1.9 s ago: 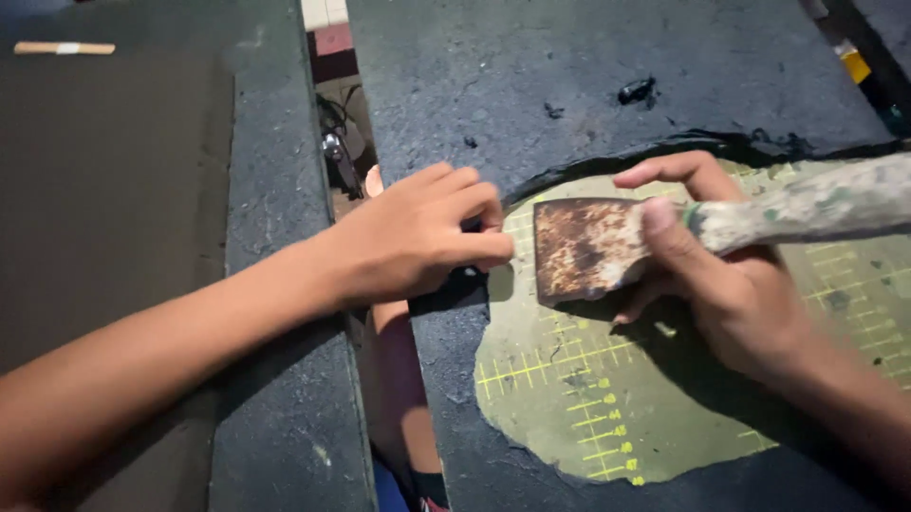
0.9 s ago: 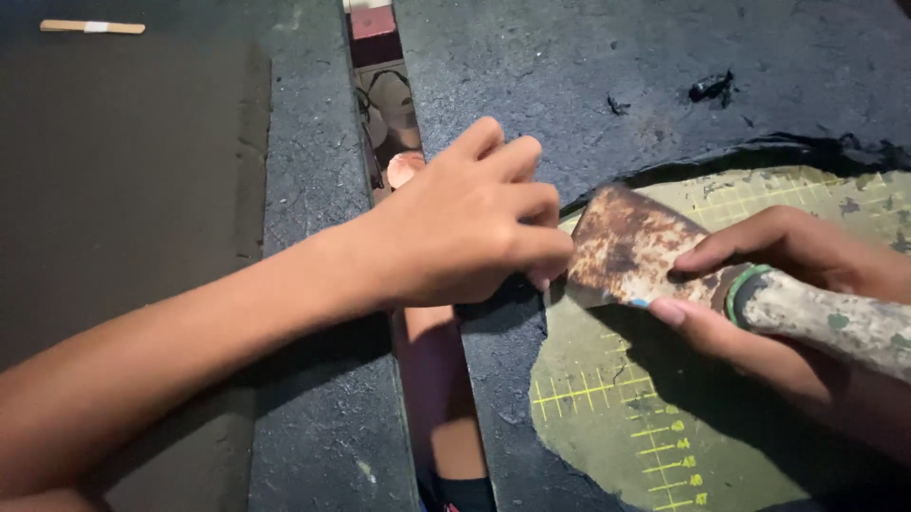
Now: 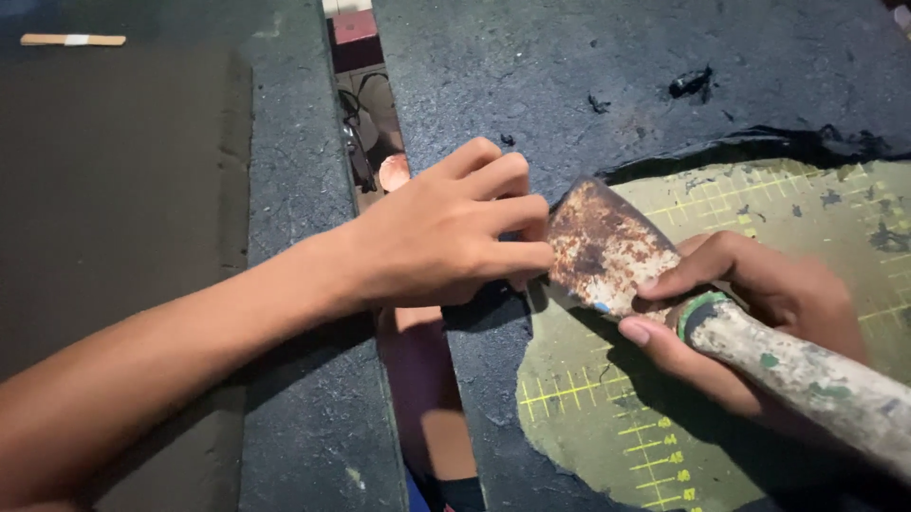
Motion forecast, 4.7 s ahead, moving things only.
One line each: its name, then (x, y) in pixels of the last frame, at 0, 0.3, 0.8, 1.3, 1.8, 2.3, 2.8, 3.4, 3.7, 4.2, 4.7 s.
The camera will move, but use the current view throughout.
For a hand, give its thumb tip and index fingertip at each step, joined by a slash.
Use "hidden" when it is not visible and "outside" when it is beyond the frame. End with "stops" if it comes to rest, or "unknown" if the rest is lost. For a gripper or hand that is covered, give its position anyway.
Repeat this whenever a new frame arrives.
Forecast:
rusty scraper with white and green handle: (700, 319) (721, 325) (721, 328) (704, 319) (788, 207) (791, 195) (778, 208) (787, 209) (781, 207) (771, 219) (704, 314)
left hand: (538, 236)/(537, 256) (519, 232)/(537, 258) (526, 237)/(528, 242) (526, 233)/(512, 243) (525, 256)/(560, 268) (538, 280)/(548, 309) (543, 295)/(511, 302) (534, 277)/(509, 310) (519, 278)/(591, 340) (536, 287)/(523, 315) (545, 300)/(510, 308)
right hand: (629, 329)/(650, 306) (647, 344)/(671, 335) (643, 348)/(680, 338) (634, 344)/(671, 330) (726, 227)/(762, 220) (735, 216)/(750, 210) (719, 234)/(731, 220) (734, 239)/(738, 217) (724, 235)/(728, 213) (709, 250)/(708, 212) (660, 345)/(628, 282)

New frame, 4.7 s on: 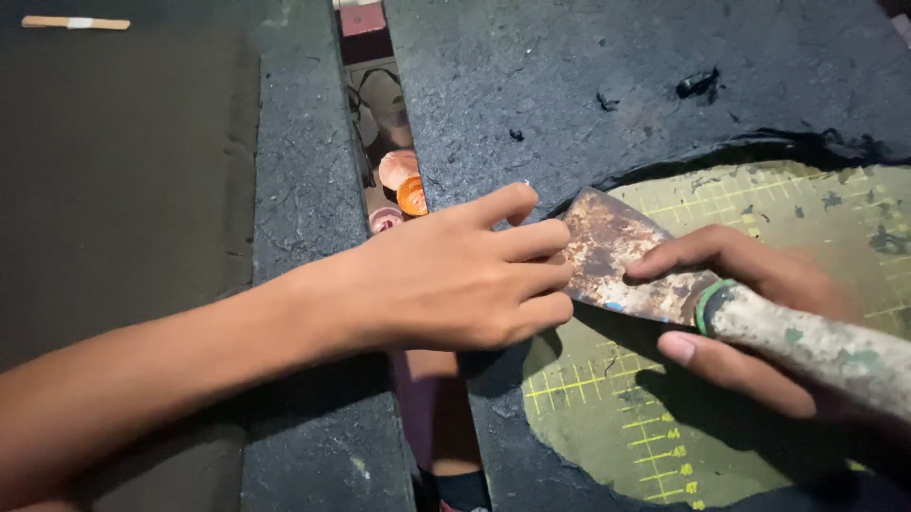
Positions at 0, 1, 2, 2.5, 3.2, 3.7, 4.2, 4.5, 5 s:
rusty scraper with white and green handle: (715, 309) (711, 332) hidden hidden outside (821, 277) (742, 280) (737, 301) (730, 302)
left hand: (558, 292)/(522, 300) (510, 285)/(500, 303) (559, 339)/(466, 313) (532, 438)/(634, 323) (551, 387)/(602, 242) (553, 367)/(609, 244) (549, 346)/(595, 208) (549, 368)/(609, 237) (551, 355)/(601, 231)
right hand: (670, 339)/(638, 277) (655, 347)/(654, 303) unknown

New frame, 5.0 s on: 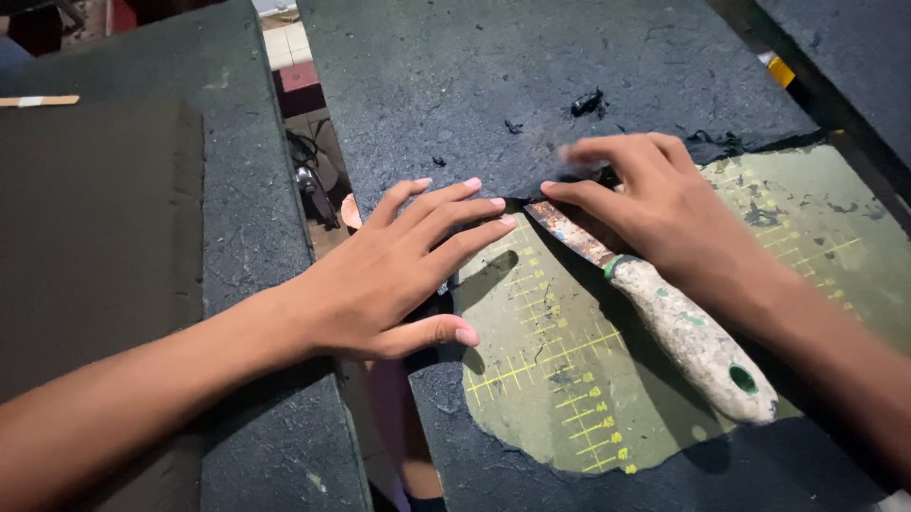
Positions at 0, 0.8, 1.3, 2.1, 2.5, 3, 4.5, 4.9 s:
rusty scraper with white and green handle: (635, 279) (634, 279) (638, 281) (619, 284) (629, 274) (663, 219) (626, 281) (607, 278)
left hand: (477, 341)/(509, 228) (478, 336)/(506, 229) (475, 324)/(503, 219) (477, 352)/(500, 219) (469, 301)/(493, 215) (501, 242)/(455, 231) (520, 164)/(497, 168) (519, 163)/(490, 171)
right hand: (586, 229)/(551, 181) (569, 216)/(553, 197) (566, 225)/(551, 209) (559, 222)/(556, 205) (566, 222)/(549, 197) (583, 211)/(558, 194) (588, 228)/(549, 213) (581, 222)/(540, 210)

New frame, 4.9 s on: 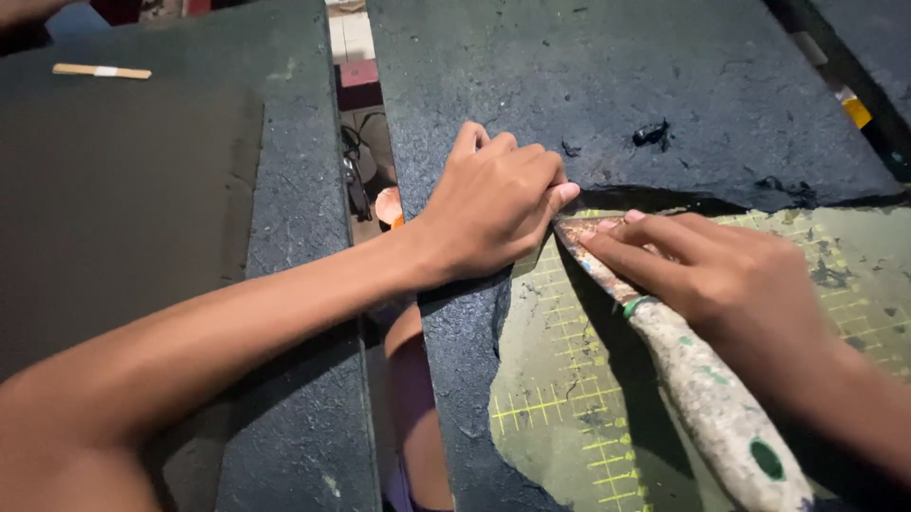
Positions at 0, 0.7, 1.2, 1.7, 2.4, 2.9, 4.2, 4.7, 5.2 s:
rusty scraper with white and green handle: (652, 321) (658, 331) (709, 288) (806, 252) (803, 282) (674, 318) (697, 321) (760, 264) (690, 314)
dark rubbery coating sheet: (621, 161) (622, 160) (623, 162) (645, 163) (658, 156) (655, 156) (657, 157) stops
left hand: (571, 189)/(539, 193) (570, 183)/(541, 192) (571, 181)/(542, 188) (648, 190)/(580, 110) (653, 184)/(589, 175) (653, 181)/(595, 170) (654, 164)/(616, 146) (653, 157)/(612, 152) (657, 154)/(597, 161)
right hand: (630, 258)/(589, 242) (619, 263)/(590, 248) (666, 265)/(629, 210) (775, 256)/(665, 242) (742, 278)/(669, 239) (617, 246)/(594, 234) (641, 246)/(611, 230) (715, 261)/(659, 199) (645, 245)/(610, 225)

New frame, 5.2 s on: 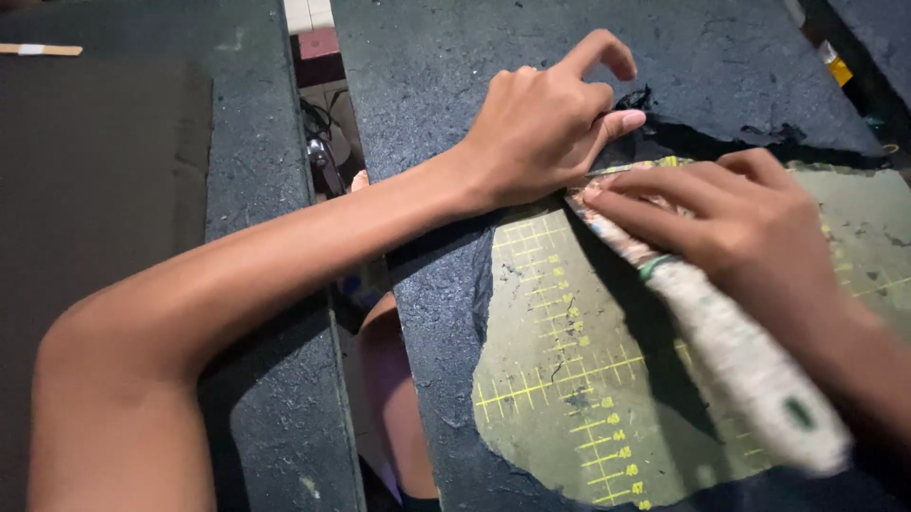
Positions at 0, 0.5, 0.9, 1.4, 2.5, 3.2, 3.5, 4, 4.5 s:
rusty scraper with white and green handle: (680, 286) (776, 215) (714, 247) (886, 87) outside (904, 140) outside outside (817, 278)
dark rubbery coating sheet: (649, 125) (655, 120) (657, 125) (666, 121) (661, 121) (662, 121) (665, 118) (674, 128) (659, 129)
left hand: (644, 118)/(580, 128) (647, 112)/(576, 124) (645, 112)/(583, 122) (653, 109)/(568, 130) (648, 119)/(617, 140) (642, 114)/(614, 130) (635, 110)/(620, 129) (638, 131)/(622, 132) (620, 118)/(623, 122)
right hand: (632, 216)/(596, 197) (731, 223)/(666, 159) (676, 208)/(611, 178) (844, 80)/(805, 96) (799, 199)/(758, 156) (777, 154)/(770, 133) (789, 154)/(775, 136) (827, 184)/(797, 144) (732, 209)/(724, 150)

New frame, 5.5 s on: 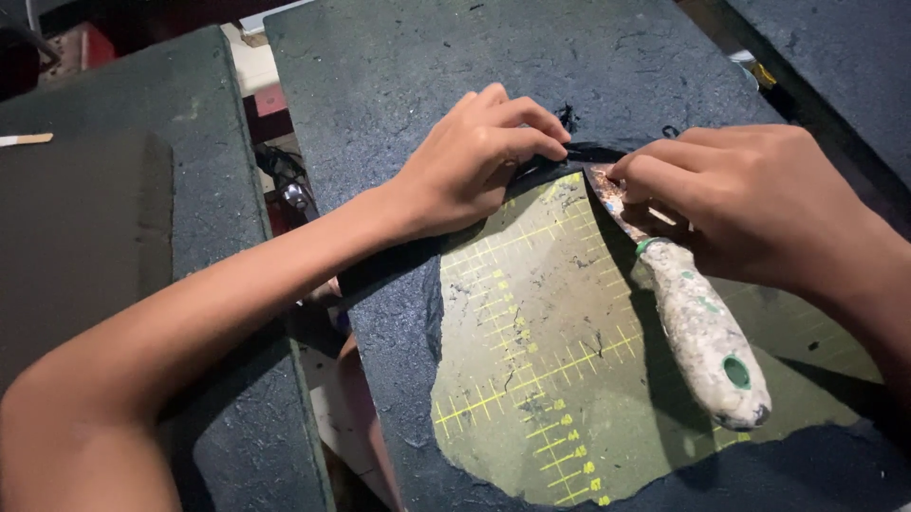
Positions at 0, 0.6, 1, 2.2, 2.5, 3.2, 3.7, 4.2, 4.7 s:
rusty scraper with white and green handle: (669, 270) (700, 207) hidden outside outside outside outside outside outside
dark rubbery coating sheet: (575, 138) (575, 133) (577, 137) (582, 131) (583, 137) (578, 136) (559, 137) (542, 136) (538, 140)
left hand: (535, 154)/(563, 159) (513, 156)/(555, 156) (559, 183)/(561, 164) (562, 178)/(565, 150) (617, 181)/(630, 124) (829, 158)/(833, 108) (827, 156)/(825, 147) (803, 155)/(786, 128) (789, 129)/(794, 103)
right hand: (632, 198)/(643, 198) (632, 186)/(622, 156) unknown

